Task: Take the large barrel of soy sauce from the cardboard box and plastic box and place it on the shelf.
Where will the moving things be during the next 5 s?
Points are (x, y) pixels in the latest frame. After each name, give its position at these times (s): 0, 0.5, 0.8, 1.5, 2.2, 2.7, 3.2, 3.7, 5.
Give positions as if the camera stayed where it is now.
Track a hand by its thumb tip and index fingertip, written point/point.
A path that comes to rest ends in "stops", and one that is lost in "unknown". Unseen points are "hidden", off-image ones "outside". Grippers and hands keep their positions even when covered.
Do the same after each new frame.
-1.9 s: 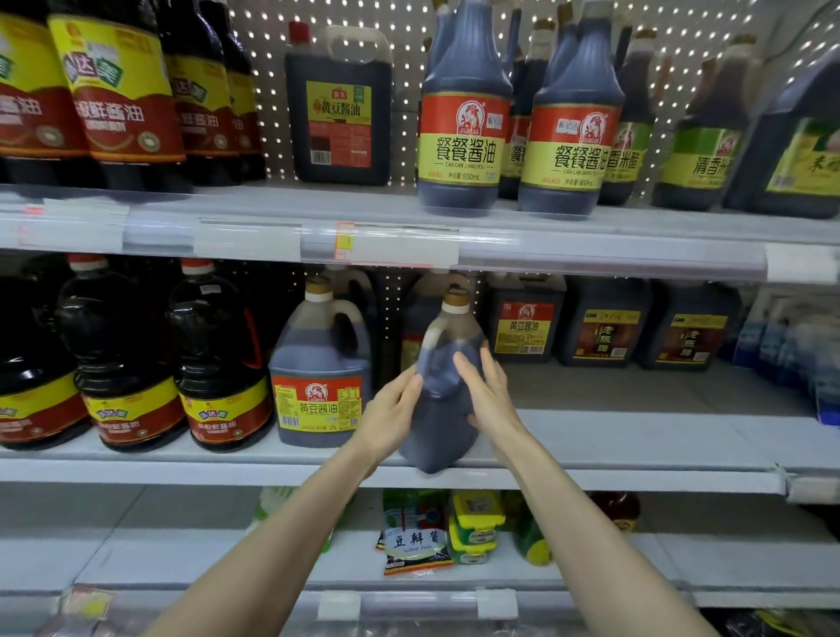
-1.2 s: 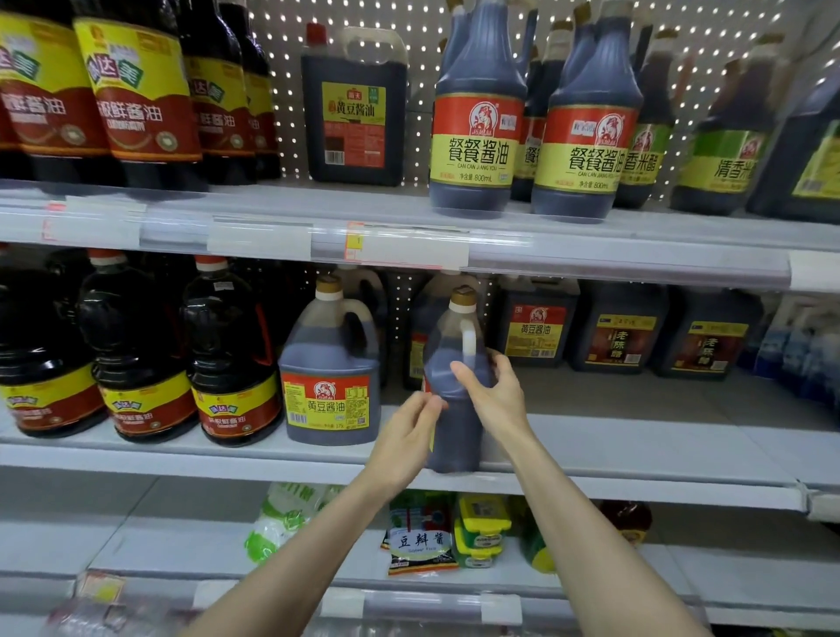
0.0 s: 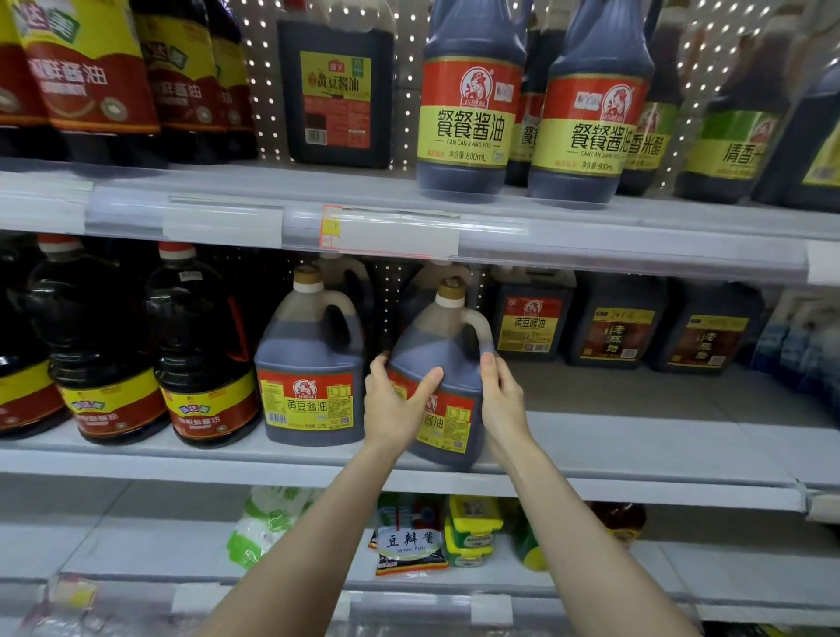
rounded soy sauce jug with gold cap: (440, 384) (439, 379) (440, 376) (439, 375) (438, 371) (435, 368) (436, 367) stops
left hand: (438, 368)/(385, 353) (430, 375)/(395, 357) (435, 373)/(392, 359) (423, 421)/(401, 388) (409, 420)/(391, 380) (409, 417)/(385, 377) stops
right hand: (481, 351)/(469, 353) (474, 365)/(488, 356) (472, 358)/(478, 357) (465, 397)/(464, 382) (464, 405)/(468, 384) (461, 401)/(467, 383) (458, 408)/(463, 386) stops

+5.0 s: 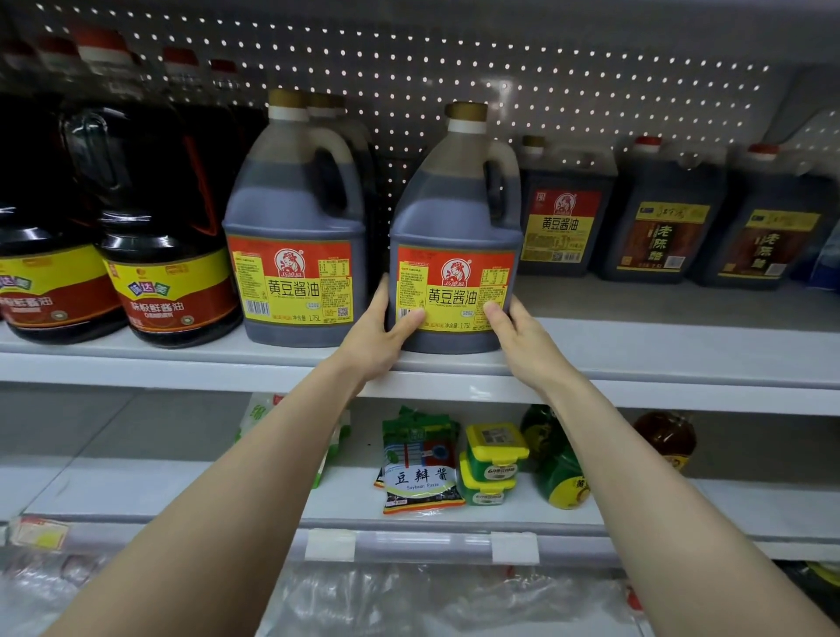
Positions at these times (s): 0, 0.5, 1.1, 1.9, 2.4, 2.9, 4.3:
rounded soy sauce jug with gold cap: (454, 244) (454, 244) (467, 259) stops
left hand: (422, 307)/(397, 271) (426, 305)/(395, 277) (451, 531)/(443, 515) outside outside outside unknown
right hand: (486, 296)/(484, 283) (492, 302)/(494, 289) (523, 518)/(524, 504) outside outside outside unknown

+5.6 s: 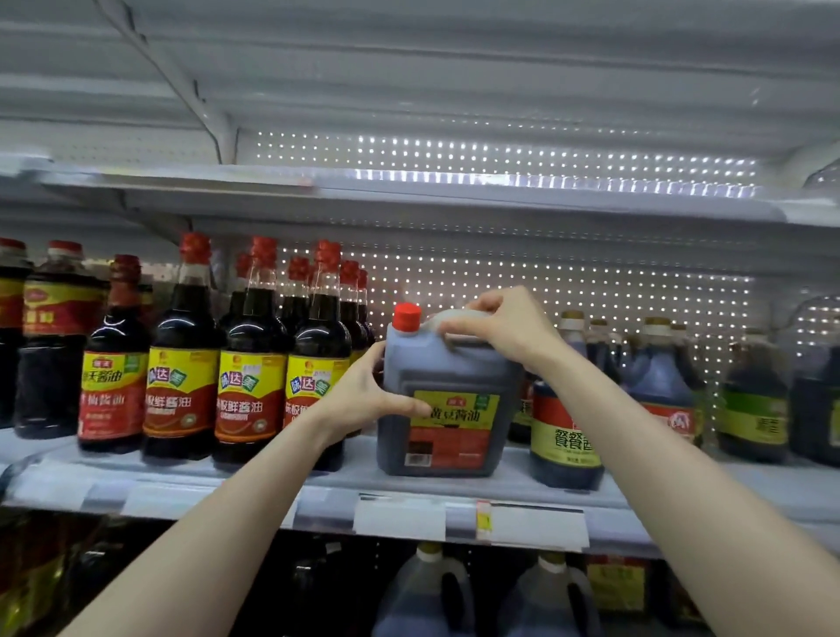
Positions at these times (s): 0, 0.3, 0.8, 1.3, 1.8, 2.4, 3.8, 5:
left hand: (429, 413)/(414, 348) (428, 387)/(403, 333) (420, 394)/(395, 343) (416, 397)/(395, 356) (419, 393)/(398, 367) (420, 389)/(392, 353) (420, 384)/(390, 349) (409, 422)/(400, 396)
right hand: (434, 320)/(458, 329) (448, 327)/(461, 305) (453, 349)/(498, 332) (455, 364)/(478, 356) (457, 363)/(475, 354) (460, 361)/(482, 350) (453, 357)/(479, 350) (461, 400)/(465, 392)

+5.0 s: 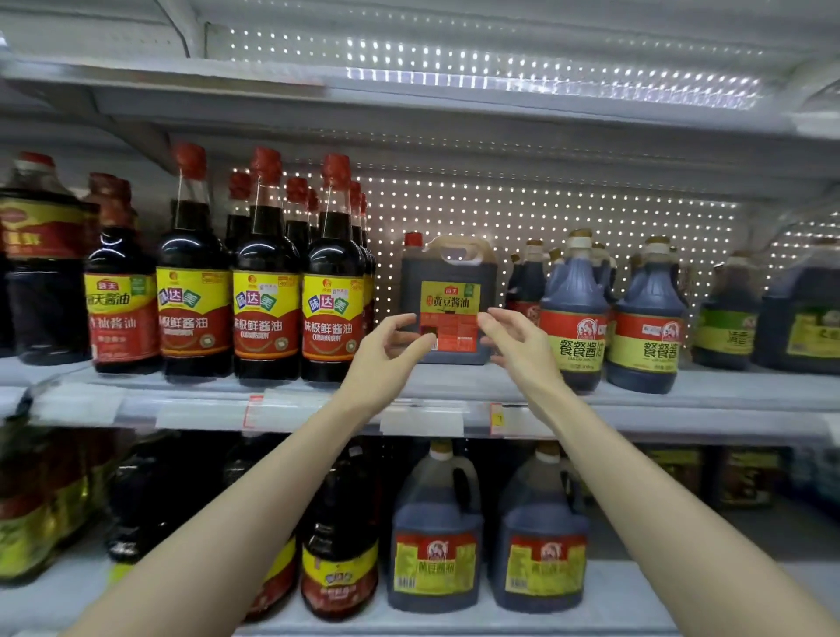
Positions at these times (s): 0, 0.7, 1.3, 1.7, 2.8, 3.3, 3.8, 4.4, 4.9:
left hand: (433, 332)/(420, 310) outside/(357, 621) outside outside outside outside outside outside (778, 548)/(746, 586)
right hand: (479, 312)/(480, 306) (417, 621)/(415, 606) outside outside outside outside outside outside (776, 519)/(777, 536)

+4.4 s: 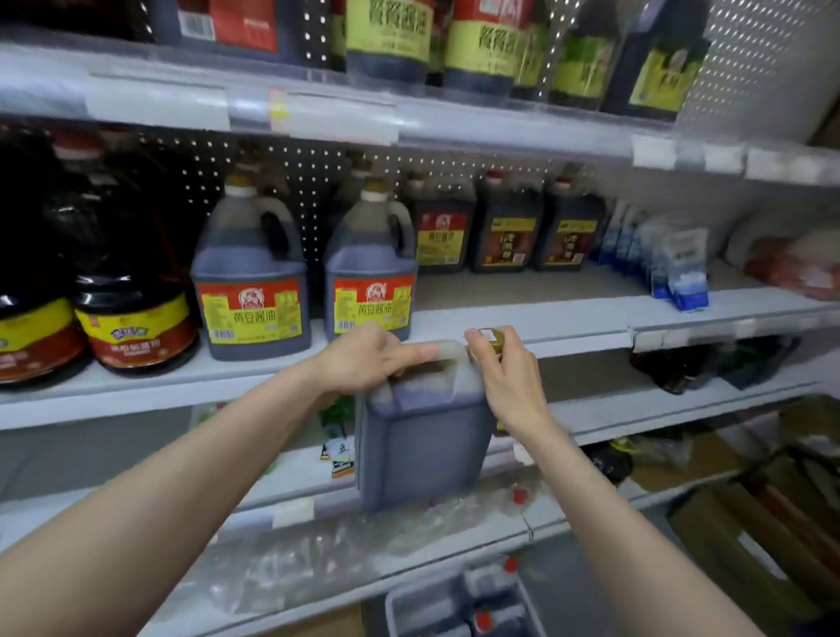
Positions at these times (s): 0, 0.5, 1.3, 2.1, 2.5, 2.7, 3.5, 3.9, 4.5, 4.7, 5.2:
rectangular soy sauce jug with gold cap: (425, 427) (559, 316) (521, 280) (510, 276) (508, 272) (510, 272) (501, 271) (491, 270) (494, 268) (492, 270) (483, 270)
left hand: (440, 345)/(390, 364) (559, 250)/(527, 283) (510, 221)/(500, 241) (502, 242)/(490, 233) (485, 255)/(498, 249) (489, 255)/(507, 252) (479, 231)/(449, 219) (479, 237)/(436, 227) (481, 251)/(439, 246) (479, 262)/(444, 258) (462, 265)/(444, 259)
right hand: (472, 328)/(476, 342) (567, 231)/(566, 251) (538, 213)/(530, 214) (520, 234)/(512, 238) (491, 237)/(507, 237) (495, 239)/(506, 235) (511, 250)/(514, 247) (515, 244)/(510, 247) (525, 239)/(510, 249) (516, 259)/(511, 256) (513, 260)/(510, 261)

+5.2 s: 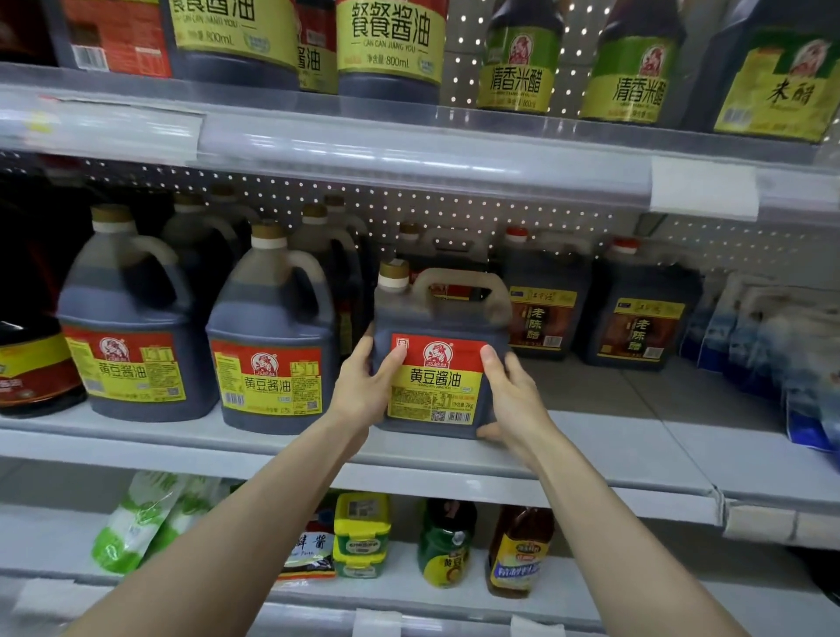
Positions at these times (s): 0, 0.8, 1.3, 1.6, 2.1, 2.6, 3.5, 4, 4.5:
rectangular soy sauce jug with gold cap: (438, 355) (435, 329) (434, 318) (433, 315) (434, 312) (435, 312) (433, 310) (433, 310) hidden
left hand: (401, 344)/(391, 332) (399, 318)/(382, 303) (399, 307)/(381, 292) (398, 303)/(382, 286) (399, 301)/(387, 286) (400, 302)/(386, 287) (386, 367)/(368, 337) (111, 481)/(118, 444) outside
right hand: (485, 346)/(501, 346) (476, 319)/(487, 321) (473, 307)/(481, 309) (470, 304)/(476, 305) (470, 303)/(475, 303) (472, 302)/(477, 302) (433, 353)/(440, 340) (184, 449)/(196, 433) outside

